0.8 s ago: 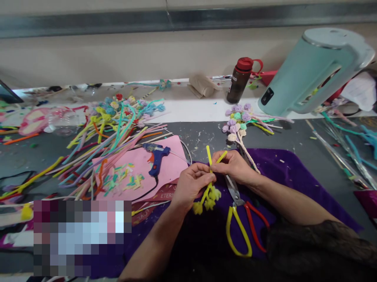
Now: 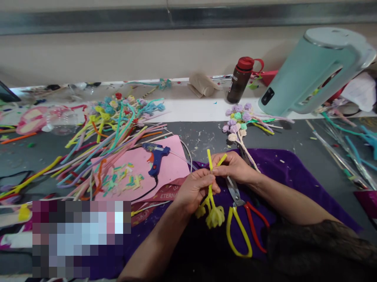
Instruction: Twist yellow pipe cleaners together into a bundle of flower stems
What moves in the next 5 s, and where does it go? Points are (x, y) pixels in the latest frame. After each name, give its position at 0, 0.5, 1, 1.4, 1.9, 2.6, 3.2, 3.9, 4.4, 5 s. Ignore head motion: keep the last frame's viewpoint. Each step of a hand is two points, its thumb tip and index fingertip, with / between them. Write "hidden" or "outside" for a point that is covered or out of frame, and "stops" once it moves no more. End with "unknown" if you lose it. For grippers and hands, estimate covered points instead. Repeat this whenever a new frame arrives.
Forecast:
yellow pipe cleaner flower bundle: (210, 188) (208, 185) (210, 185) (206, 186) (208, 185) (206, 184) (211, 202) (209, 187) (211, 192) (208, 185)
left hand: (216, 176)/(213, 181) (212, 174)/(211, 175) (215, 175)/(213, 177) (212, 174)/(211, 177) (215, 176)/(211, 175) (213, 173)/(209, 174) (216, 182)/(217, 189) (214, 176)/(211, 177) (217, 179)/(216, 183) (215, 176)/(215, 181)

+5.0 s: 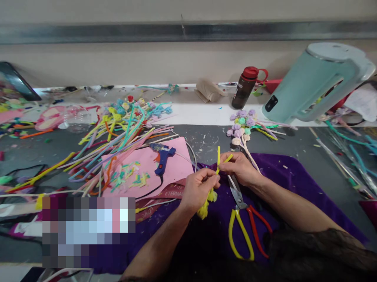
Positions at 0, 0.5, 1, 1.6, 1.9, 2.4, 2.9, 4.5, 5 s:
yellow pipe cleaner flower bundle: (213, 185) (213, 187) (213, 193) (213, 195) (214, 186) (210, 186) (214, 183) (214, 195) (192, 202)
left hand: (220, 176)/(219, 182) (220, 177)/(216, 178) (220, 180)/(219, 185) (220, 181)/(220, 187) (222, 180)/(216, 176) (218, 177)/(217, 181) (216, 170)/(217, 174) (219, 207)/(218, 202) (199, 210)/(198, 205)
right hand: (218, 167)/(222, 168) (216, 170)/(219, 172) (218, 175)/(221, 175) (220, 177)/(220, 177) (217, 169)/(219, 170) (217, 171)/(220, 172) (217, 168)/(220, 170) (215, 184)/(219, 186) (192, 190)/(198, 191)

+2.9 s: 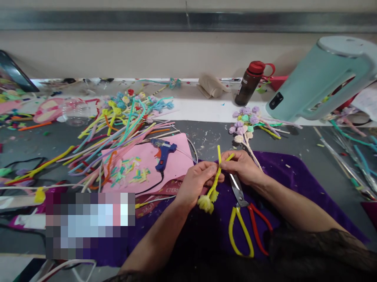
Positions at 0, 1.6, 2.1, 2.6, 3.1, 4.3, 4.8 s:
yellow pipe cleaner flower bundle: (216, 181) (216, 193) (193, 199) (176, 216) outside (178, 223) (185, 192)
smartphone with red lanyard: (94, 222) (94, 222) (94, 222) (94, 222) (83, 235) (216, 90) (211, 76)
left hand: (218, 168)/(219, 171) (221, 205)/(220, 199) (200, 207)/(199, 202) (179, 218)/(187, 217) outside (183, 219)/(186, 222) (185, 192)/(187, 198)
right hand: (220, 165)/(222, 167) (217, 181)/(221, 184) (194, 187)/(199, 189) (173, 185)/(178, 187) (94, 266)/(79, 216) (207, 93)/(223, 85) (203, 83)/(216, 71)

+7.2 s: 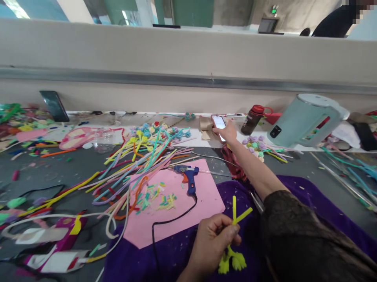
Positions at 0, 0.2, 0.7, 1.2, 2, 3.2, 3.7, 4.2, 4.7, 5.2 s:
yellow pipe cleaner flower bundle: (232, 233) (231, 231) (230, 230) (225, 225) (237, 212) (234, 213) (235, 212) (232, 212) (235, 223) (231, 216)
left hand: (238, 226)/(238, 236) (235, 224)/(236, 233) (235, 222)/(236, 232) (229, 215)/(230, 224) (243, 204)/(242, 207) (239, 202)/(238, 207) (242, 207)/(234, 200) (232, 202)/(232, 204) (243, 206)/(241, 213) (240, 205)/(234, 204)
right hand: (215, 130)/(227, 120) (210, 130)/(222, 121) (208, 132)/(222, 123) (216, 132)/(219, 130) (243, 202)/(242, 201) (239, 201)/(240, 200) (238, 199)/(241, 199) (235, 197)/(238, 199) (241, 204)/(241, 203) (234, 198)/(236, 199)

